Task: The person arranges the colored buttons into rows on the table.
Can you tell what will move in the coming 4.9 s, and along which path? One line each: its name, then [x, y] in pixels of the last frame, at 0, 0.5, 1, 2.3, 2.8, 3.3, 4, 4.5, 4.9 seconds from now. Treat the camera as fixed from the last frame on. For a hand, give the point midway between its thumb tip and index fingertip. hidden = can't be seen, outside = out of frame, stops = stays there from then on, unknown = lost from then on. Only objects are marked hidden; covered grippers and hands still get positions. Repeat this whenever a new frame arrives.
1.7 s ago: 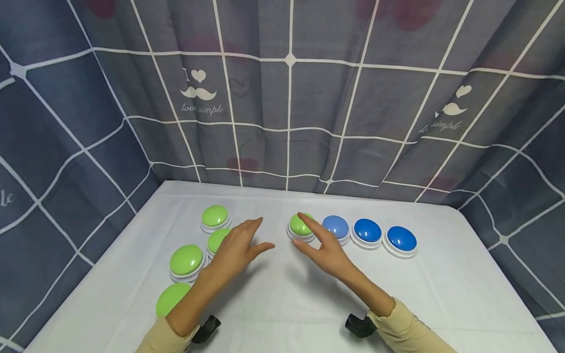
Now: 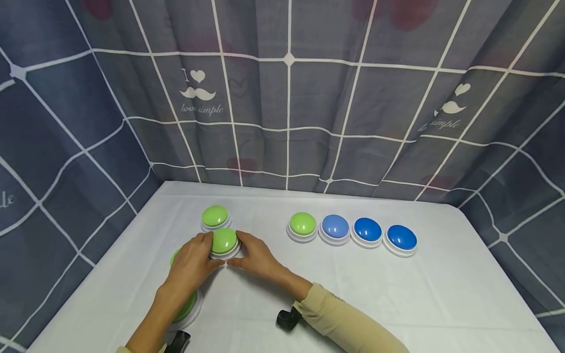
green button with white base: [224, 243] [224, 244] [240, 248] [304, 256] stops
left hand: [211, 251] [212, 254] [231, 257] [295, 264] [295, 266] [294, 267] [293, 262] [260, 248] [204, 263]
right hand: [227, 248] [226, 247] [245, 251] [310, 260] [311, 261] [311, 262] [311, 258] [290, 246] [243, 252]

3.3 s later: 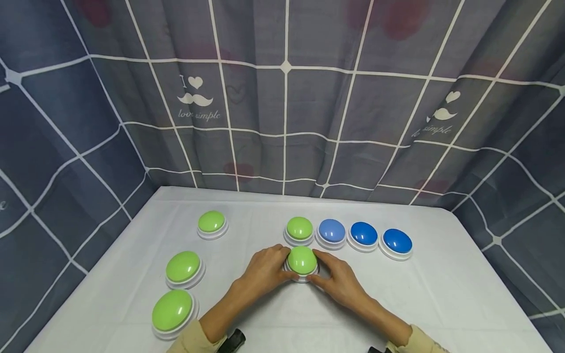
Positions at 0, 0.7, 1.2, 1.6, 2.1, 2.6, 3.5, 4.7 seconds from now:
green button with white base: [173, 312] [173, 312] [173, 312] [173, 312] [173, 312] [173, 312] [175, 312] [304, 255]
left hand: [292, 272] [290, 267] [257, 253] [201, 269] [159, 301] [161, 322] [158, 327] [294, 262]
right hand: [308, 267] [308, 262] [288, 250] [241, 257] [197, 289] [191, 306] [178, 314] [312, 259]

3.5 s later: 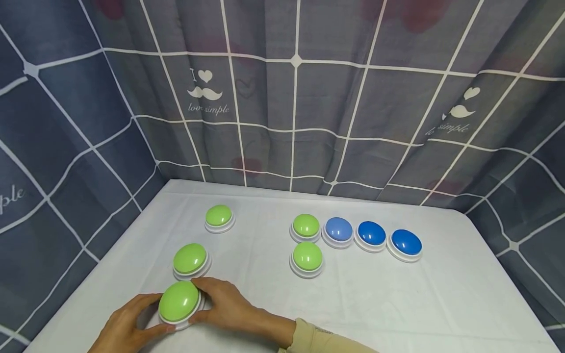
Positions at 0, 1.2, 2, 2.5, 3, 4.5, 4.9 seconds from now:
green button with white base: [180, 303] [309, 253] [347, 262] stops
left hand: [164, 317] [299, 259] [336, 267] [332, 269] [334, 264] [171, 270] [176, 275]
right hand: [184, 304] [317, 257] [355, 267] [352, 267] [353, 267] [217, 263] [205, 266]

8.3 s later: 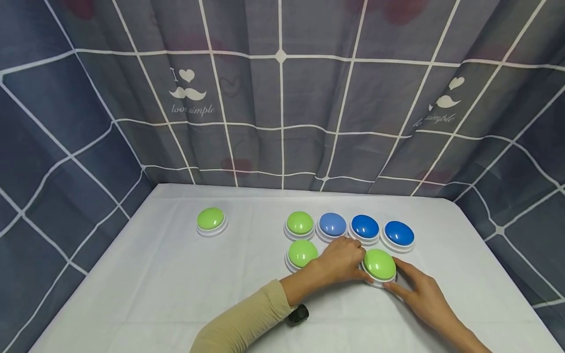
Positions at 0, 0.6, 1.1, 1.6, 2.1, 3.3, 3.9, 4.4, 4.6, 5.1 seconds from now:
green button with white base: [211, 221] [211, 221] [211, 221] [211, 221] [211, 221] [211, 221] [211, 219] [210, 220] [210, 218] [222, 207]
left hand: [365, 277] [364, 274] [364, 268] [335, 248] [267, 227] [193, 229] [197, 229] [198, 227] [197, 225] [207, 214]
right hand: [388, 274] [387, 271] [387, 269] [366, 256] [299, 244] [215, 237] [214, 226] [214, 223] [213, 220] [226, 209]

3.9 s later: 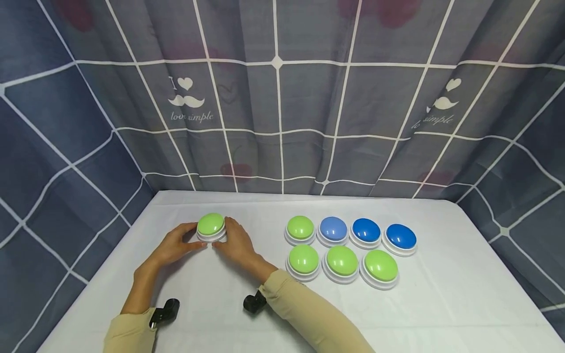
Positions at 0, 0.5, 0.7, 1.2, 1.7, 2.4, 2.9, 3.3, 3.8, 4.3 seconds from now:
green button with white base: [211, 226] [210, 227] [210, 224] [221, 213] [249, 209] [307, 222] [361, 239] [401, 256] [428, 272] [421, 276]
left hand: [197, 236] [198, 233] [197, 232] [207, 220] [236, 217] [296, 231] [352, 246] [390, 265] [414, 283] [408, 285]
right hand: [214, 232] [214, 229] [213, 227] [226, 215] [255, 211] [315, 227] [372, 245] [412, 263] [442, 278] [433, 283]

